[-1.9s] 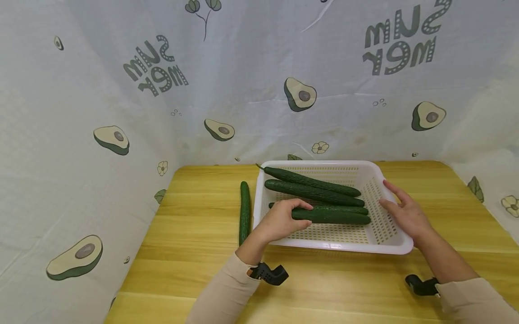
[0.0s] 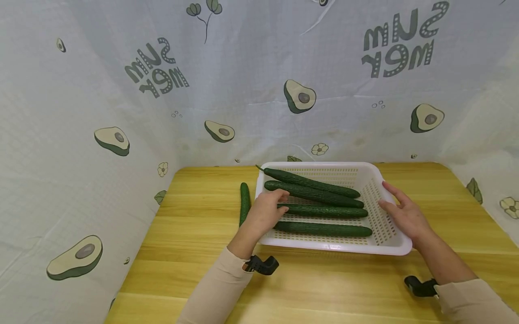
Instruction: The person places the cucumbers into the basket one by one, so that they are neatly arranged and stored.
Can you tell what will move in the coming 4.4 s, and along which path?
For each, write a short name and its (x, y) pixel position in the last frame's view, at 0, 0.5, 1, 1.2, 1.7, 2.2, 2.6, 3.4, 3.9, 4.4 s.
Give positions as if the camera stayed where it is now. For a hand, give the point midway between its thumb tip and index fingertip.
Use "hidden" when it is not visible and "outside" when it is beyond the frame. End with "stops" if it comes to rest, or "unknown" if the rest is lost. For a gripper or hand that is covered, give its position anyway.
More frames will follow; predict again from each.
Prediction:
long green cucumber: (243, 217) (243, 217) (243, 217) (243, 217) (239, 222) (227, 211) (225, 212) (218, 202) (217, 186) (219, 179)
left hand: (299, 202) (280, 195) (252, 196) (247, 199) (253, 214) (237, 207) (232, 218) (226, 202) (221, 194) (223, 188)

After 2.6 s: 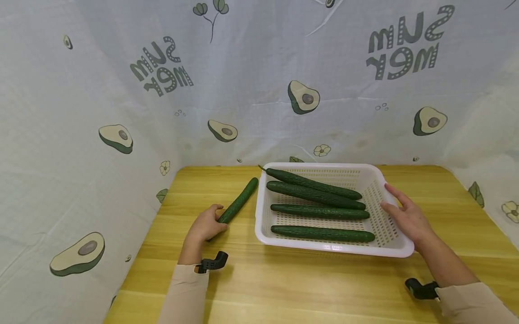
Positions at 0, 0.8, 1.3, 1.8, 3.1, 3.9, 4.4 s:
long green cucumber: (232, 211) (227, 200) (227, 185) (233, 177) (288, 195) (325, 213) (325, 217)
left hand: (234, 217) (229, 202) (224, 193) (226, 187) (286, 201) (327, 214) (327, 214)

